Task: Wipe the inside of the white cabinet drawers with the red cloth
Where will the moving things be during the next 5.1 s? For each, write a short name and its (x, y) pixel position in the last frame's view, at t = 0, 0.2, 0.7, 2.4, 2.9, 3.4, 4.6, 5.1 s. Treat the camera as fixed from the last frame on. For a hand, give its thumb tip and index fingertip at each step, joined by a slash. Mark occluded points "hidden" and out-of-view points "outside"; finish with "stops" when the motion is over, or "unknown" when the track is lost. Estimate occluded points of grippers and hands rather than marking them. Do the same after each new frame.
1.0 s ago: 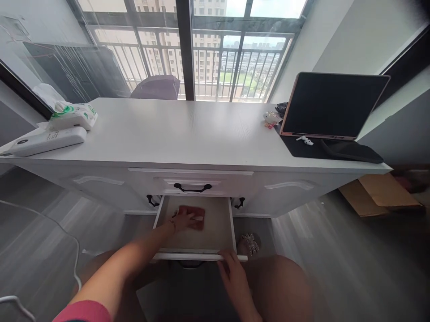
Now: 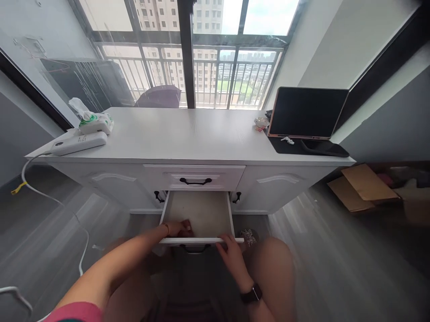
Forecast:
red cloth: (186, 218) (186, 230) (147, 270) hidden (190, 246) (208, 248) (148, 260) (171, 255)
white drawer with black handle: (197, 222) (197, 224) (195, 226) (195, 224) (197, 224) (196, 223) (197, 206) (196, 198)
right hand: (219, 242)/(216, 238) (224, 244)/(219, 237) (228, 241)/(225, 241) (227, 236)/(226, 240) (227, 237)/(227, 239) (227, 233)/(228, 241) (200, 217)/(201, 216) (198, 197)/(199, 200)

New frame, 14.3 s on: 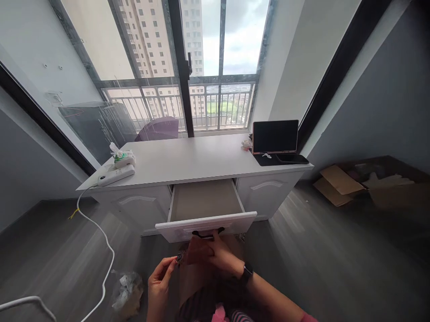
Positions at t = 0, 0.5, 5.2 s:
red cloth: (198, 251) (201, 255) (237, 225)
left hand: (176, 262)/(176, 260) (183, 213)/(187, 212) unknown
right hand: (206, 257)/(199, 247) (211, 262)/(203, 255) (229, 225)/(233, 222)

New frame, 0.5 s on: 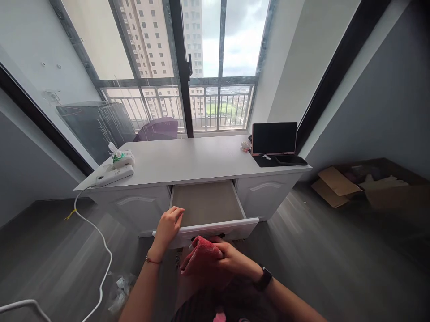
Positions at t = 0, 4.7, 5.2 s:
red cloth: (200, 257) (236, 226) (211, 226)
right hand: (210, 264)/(202, 256) (228, 227)/(232, 223) unknown

